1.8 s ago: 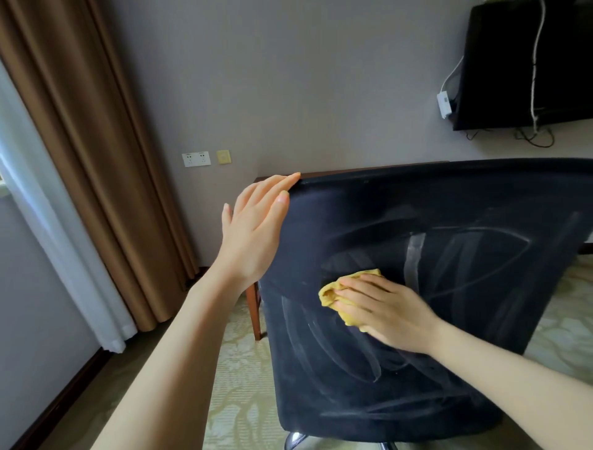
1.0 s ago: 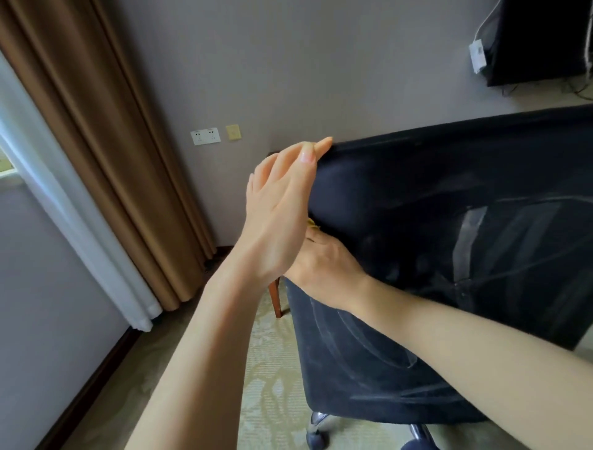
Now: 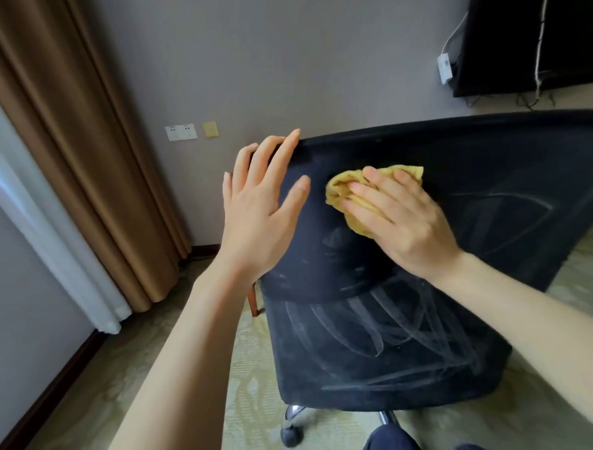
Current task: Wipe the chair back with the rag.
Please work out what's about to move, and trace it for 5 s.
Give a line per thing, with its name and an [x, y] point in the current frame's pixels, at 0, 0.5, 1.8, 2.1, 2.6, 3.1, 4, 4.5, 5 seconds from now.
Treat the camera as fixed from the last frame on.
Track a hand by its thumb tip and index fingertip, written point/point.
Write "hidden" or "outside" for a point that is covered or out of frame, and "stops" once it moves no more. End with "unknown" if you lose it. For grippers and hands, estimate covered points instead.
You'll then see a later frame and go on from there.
yellow rag: [369, 195] [301, 274] [268, 263] [331, 302] [420, 180] [377, 257] [428, 317] [451, 369] [447, 367]
black office chair: [408, 260] [410, 247] [394, 249] [400, 252] [421, 253] [412, 240] [452, 263] stops
left hand: [301, 172]/[295, 126] [290, 171]/[290, 130] [280, 164]/[285, 132] [260, 160]/[269, 141] [289, 216]/[275, 156] [317, 263]/[301, 207] [415, 302]/[423, 299] [464, 320]/[449, 333] [432, 330]/[437, 327]
right hand: [366, 199]/[347, 190] [301, 287]/[285, 280] [272, 283]/[249, 278] [335, 315]/[318, 307] [420, 191]/[395, 181] [381, 260]/[361, 251] [419, 345]/[424, 292] [481, 379]/[451, 308] [454, 323]/[448, 332]

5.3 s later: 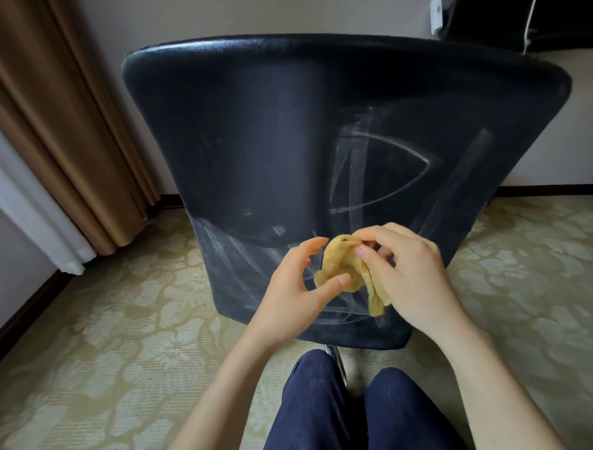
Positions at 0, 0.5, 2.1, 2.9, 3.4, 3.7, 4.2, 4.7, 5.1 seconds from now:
yellow rag: [352, 271] [326, 288] [478, 222] [356, 216] [428, 93] [383, 167] [441, 170] [390, 120] [370, 221]
black office chair: [332, 181] [332, 181] [332, 181] [329, 180] [328, 179] [329, 173] [323, 188] [316, 186] [313, 199]
left hand: [347, 277]/[334, 238] [328, 247]/[335, 253] [404, 232]/[422, 198] [303, 195]/[292, 123] [321, 120]/[347, 31] [313, 121]/[344, 27] [310, 128]/[343, 30] [294, 131]/[303, 35] [269, 137]/[275, 39]
right hand: [355, 244]/[346, 240] [352, 255]/[365, 243] [479, 212]/[520, 199] [353, 221]/[331, 216] [400, 112]/[385, 87] [367, 178]/[347, 160] [441, 176]/[409, 166] [368, 134]/[345, 112] [367, 225]/[343, 215]

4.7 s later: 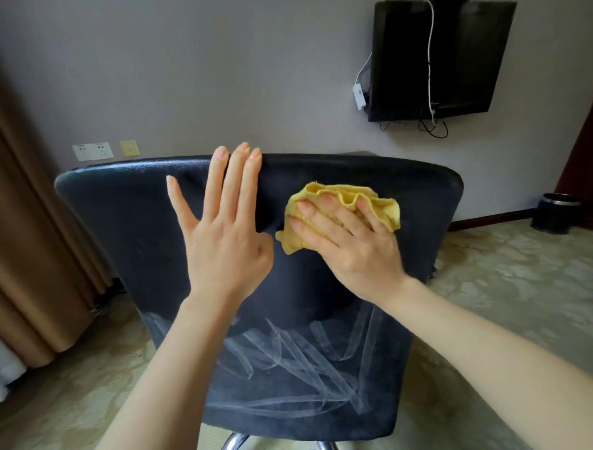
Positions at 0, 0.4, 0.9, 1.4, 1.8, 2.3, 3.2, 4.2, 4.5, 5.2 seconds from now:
yellow rag: [337, 212] [337, 300] [404, 198] [374, 254] [400, 291] [395, 184] [404, 254] [376, 314] [365, 250] [335, 341]
black office chair: [276, 288] [276, 300] [267, 308] [272, 272] [267, 287] [274, 287] [259, 294] [278, 281] [276, 280] [287, 267]
left hand: [247, 230]/[244, 151] [222, 239]/[218, 156] [293, 243]/[306, 154] [300, 225]/[316, 150] [304, 225]/[324, 153] [302, 230]/[312, 154] [292, 236]/[309, 156] [290, 233]/[312, 153] [272, 225]/[303, 146] [203, 310]/[211, 239]
right hand: [320, 223]/[294, 209] [335, 305]/[310, 298] [394, 208]/[359, 194] [356, 265]/[334, 247] [399, 295]/[372, 292] [397, 179]/[385, 152] [398, 257]/[373, 241] [379, 320]/[353, 318] [351, 257]/[326, 252] [331, 350]/[313, 349]

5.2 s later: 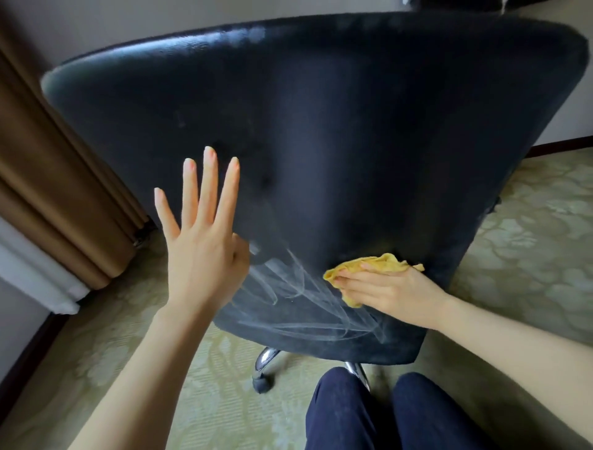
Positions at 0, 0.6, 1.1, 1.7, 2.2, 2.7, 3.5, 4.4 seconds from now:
yellow rag: [369, 274] [411, 123] [369, 209] [415, 185] [267, 122] [316, 238] [231, 166] [360, 177]
black office chair: [320, 190] [321, 201] [323, 192] [328, 195] [336, 198] [326, 202] [333, 203] [333, 214]
left hand: [227, 238]/[229, 157] [243, 248]/[252, 170] [266, 256]/[269, 181] [281, 256]/[305, 191] [168, 175]/[91, 38] [177, 177]/[131, 67] [149, 153]/[122, 59] [142, 183]/[128, 67]
right hand: [364, 282]/[344, 280] [385, 140]/[367, 130] [361, 215]/[333, 220] [416, 185]/[381, 190] [246, 146]/[210, 126] [315, 240]/[292, 245] [214, 177]/[171, 169] [359, 179]/[320, 182]

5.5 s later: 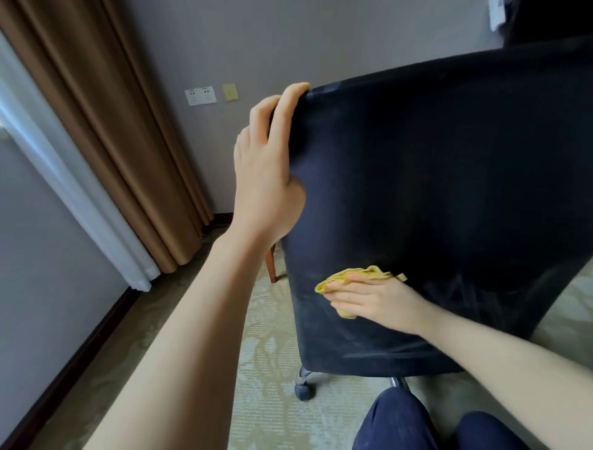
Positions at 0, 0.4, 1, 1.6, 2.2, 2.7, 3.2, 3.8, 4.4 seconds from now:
yellow rag: [354, 285] [402, 225] [310, 256] [396, 263] [309, 222] [336, 288] [384, 232] [353, 295] [432, 251]
black office chair: [431, 218] [429, 220] [420, 213] [421, 218] [395, 211] [399, 205] [401, 202] [392, 210] [412, 204]
left hand: [278, 181]/[294, 91] [283, 182]/[295, 89] [279, 181]/[289, 93] [284, 181]/[294, 90] [271, 200]/[264, 105] [290, 279]/[278, 237] [294, 276]/[277, 240] [290, 254]/[279, 238] [296, 254]/[272, 240]
right hand: [354, 296]/[343, 296] [399, 231]/[361, 225] [311, 267]/[285, 265] [405, 266]/[368, 265] [288, 245]/[291, 257] [343, 313]/[317, 298] [382, 236]/[347, 236] [361, 327]/[333, 316] [438, 258]/[403, 259]

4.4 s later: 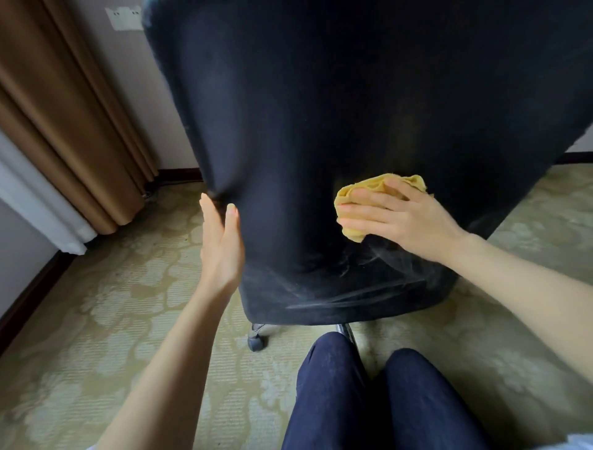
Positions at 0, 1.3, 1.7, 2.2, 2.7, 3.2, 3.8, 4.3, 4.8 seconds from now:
yellow rag: [374, 200] [407, 200] [363, 187] [347, 262] [399, 190] [347, 220] [412, 260] [407, 185] [353, 261]
black office chair: [357, 148] [341, 147] [335, 156] [332, 165] [331, 161] [327, 178] [333, 174] [338, 171] [342, 185]
left hand: [228, 203]/[202, 187] [282, 248]/[259, 247] [286, 241]/[264, 238] [284, 233]/[260, 238] [261, 230]/[239, 232] [298, 240]/[277, 246] [291, 237]/[281, 245] [299, 248]/[288, 249] [296, 246]/[288, 249]
right hand: [380, 208]/[345, 210] [409, 208]/[373, 201] [359, 197]/[321, 189] [352, 286]/[326, 282] [402, 192]/[360, 193] [344, 232]/[315, 221] [415, 271]/[384, 267] [395, 192]/[362, 183] [349, 281]/[326, 266]

